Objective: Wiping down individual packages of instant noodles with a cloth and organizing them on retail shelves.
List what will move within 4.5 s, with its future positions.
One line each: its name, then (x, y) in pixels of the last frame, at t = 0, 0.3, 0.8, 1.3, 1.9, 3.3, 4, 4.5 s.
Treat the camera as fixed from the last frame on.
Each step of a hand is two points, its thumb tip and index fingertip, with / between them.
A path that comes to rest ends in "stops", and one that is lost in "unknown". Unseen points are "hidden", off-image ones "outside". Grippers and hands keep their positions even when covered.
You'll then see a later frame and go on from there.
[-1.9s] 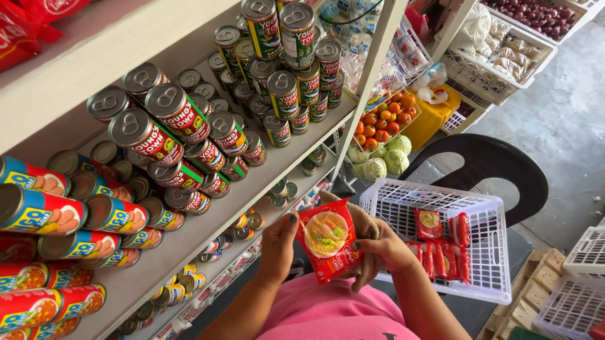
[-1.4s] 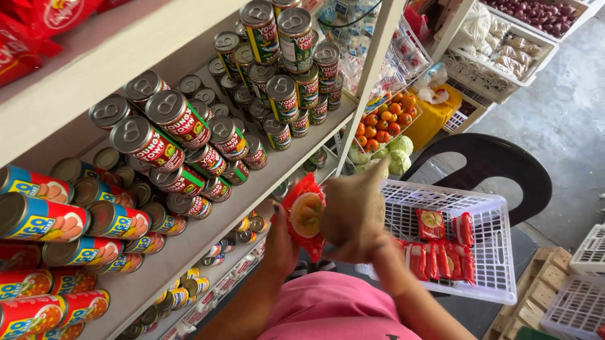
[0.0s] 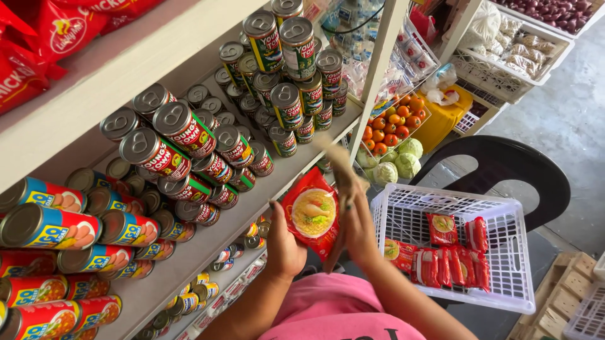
tan cloth: (345, 184) (358, 233) (268, 200) (246, 236) (240, 247) (371, 158) (234, 118) (313, 198)
red instant noodle packet: (313, 213) (323, 210) (286, 259) (303, 272) (244, 243) hidden outside (16, 89)
left hand: (273, 203)/(294, 186) (280, 190)/(279, 172) (250, 225)/(273, 189) (272, 227)/(271, 211) (193, 254)/(209, 220) unknown
right hand: (343, 208)/(339, 184) (348, 211)/(349, 206) (278, 255)/(258, 218) (259, 280)/(233, 264) (255, 274)/(225, 250) (317, 186)/(322, 179) (78, 10)/outside (315, 184)/(313, 133)

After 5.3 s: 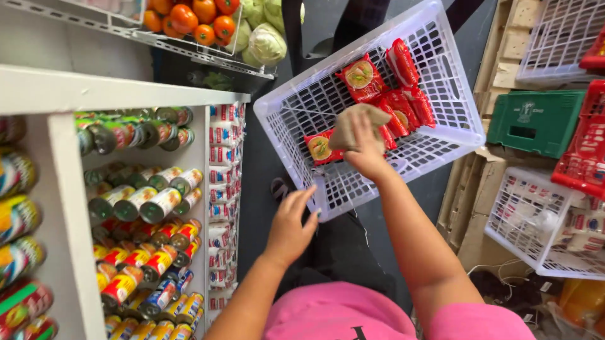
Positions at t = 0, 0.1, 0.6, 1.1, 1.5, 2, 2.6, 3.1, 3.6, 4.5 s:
tan cloth: (357, 125) (338, 124) (325, 144) (296, 247) outside outside outside outside outside hidden
red instant noodle packet: (323, 146) (323, 146) (311, 147) outside outside outside outside outside outside hidden
left hand: (315, 214)/(315, 187) (322, 216)/(323, 190) (310, 230)/(308, 207) (236, 324)/(252, 251) outside/(138, 335) outside outside outside outside unknown
right hand: (348, 156)/(353, 113) (333, 158)/(334, 117) (329, 145)/(328, 134) (303, 267)/(288, 243) outside outside outside outside outside outside

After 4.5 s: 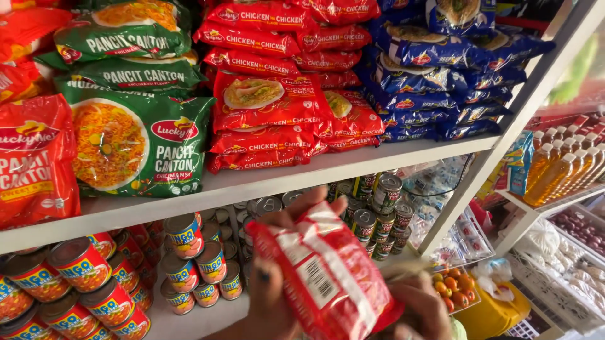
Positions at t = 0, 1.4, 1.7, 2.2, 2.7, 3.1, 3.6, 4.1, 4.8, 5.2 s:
tan cloth: (406, 281) (341, 180) (375, 195) outside outside outside outside outside outside outside
red instant noodle packet: (326, 274) (326, 88) (332, 84) stops
left hand: (268, 269)/(296, 237) (311, 124)/(310, 74) (358, 215)/(370, 172) outside outside outside outside outside outside outside
right hand: (386, 316)/(395, 298) (350, 130)/(345, 98) (381, 165)/(388, 142) outside outside outside outside outside outside outside

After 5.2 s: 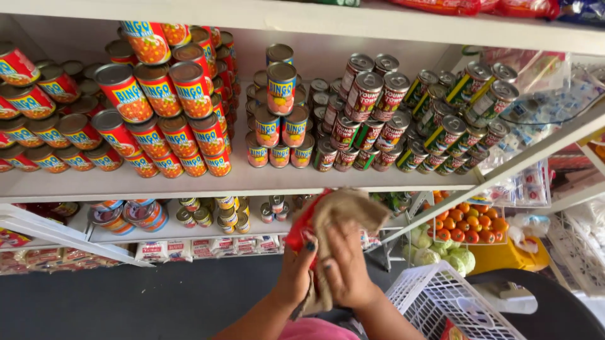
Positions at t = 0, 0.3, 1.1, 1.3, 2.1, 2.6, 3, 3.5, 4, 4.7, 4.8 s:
tan cloth: (338, 219) (327, 259) (315, 240) (326, 199) (352, 212) (355, 218) (354, 220) (388, 217) (415, 181) (487, 87) (471, 78)
red instant noodle packet: (304, 225) (311, 228) (283, 211) (298, 252) (312, 268) (322, 266) (343, 269) (344, 284) (359, 213) outside outside
left hand: (312, 239)/(321, 199) (297, 236)/(302, 202) (283, 216)/(298, 186) (294, 243)/(309, 221) (307, 278)/(296, 200) (317, 280)/(308, 198) (343, 277)/(339, 201) (346, 244)/(359, 236) (365, 225)/(360, 181) outside outside
right hand: (326, 259)/(327, 223) (351, 230)/(330, 215) (317, 277)/(320, 257) (312, 247)/(305, 228) (360, 205)/(348, 202) (363, 212)/(353, 213) (353, 230)/(361, 224) (372, 242)/(382, 229) (386, 227)/(389, 203) outside outside

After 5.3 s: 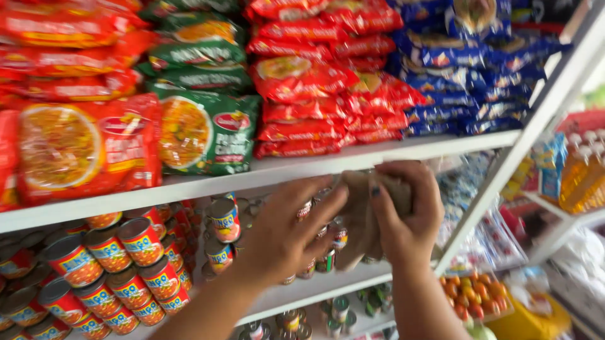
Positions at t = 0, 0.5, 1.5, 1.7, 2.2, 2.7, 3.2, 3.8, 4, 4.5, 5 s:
tan cloth: (364, 212) outside outside outside outside outside outside outside outside outside outside
left hand: (330, 229)/(340, 192) outside outside outside outside outside outside outside outside outside outside
right hand: (373, 194)/(387, 167) outside outside outside outside outside outside outside outside outside outside

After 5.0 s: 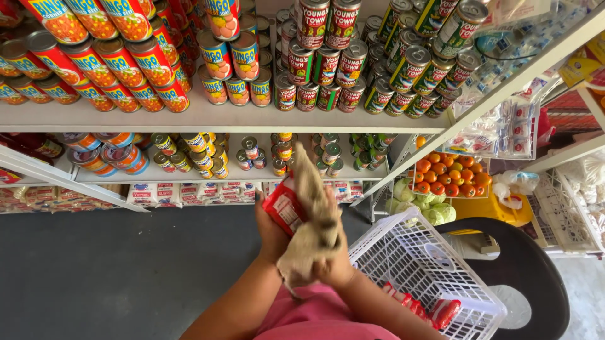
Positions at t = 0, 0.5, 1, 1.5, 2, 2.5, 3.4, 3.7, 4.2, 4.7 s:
tan cloth: (312, 222) (317, 215) (341, 232) (388, 199) (427, 21) outside (414, 302) (450, 295) (423, 275) (373, 258)
red instant noodle packet: (285, 208) (277, 191) (336, 197) (309, 163) outside outside hidden hidden hidden hidden
red instant noodle packet: (445, 313) (445, 313) (445, 313) (445, 313) (445, 313) (445, 313) (445, 313) (442, 307) (436, 299) (356, 294)
left hand: (263, 196)/(297, 184) (259, 177)/(289, 171) (298, 203)/(315, 180) (302, 180)/(299, 161) outside outside (366, 281)/(384, 269) (372, 297)/(385, 289) (384, 300)/(391, 289) (346, 264)/(344, 252)
right hand: (312, 247)/(322, 199) (332, 235)/(344, 188) (359, 229)/(367, 190) (398, 211)/(404, 174) outside outside (437, 318)/(435, 313) (433, 305)/(460, 296) (425, 296)/(435, 288) (405, 283)/(399, 264)

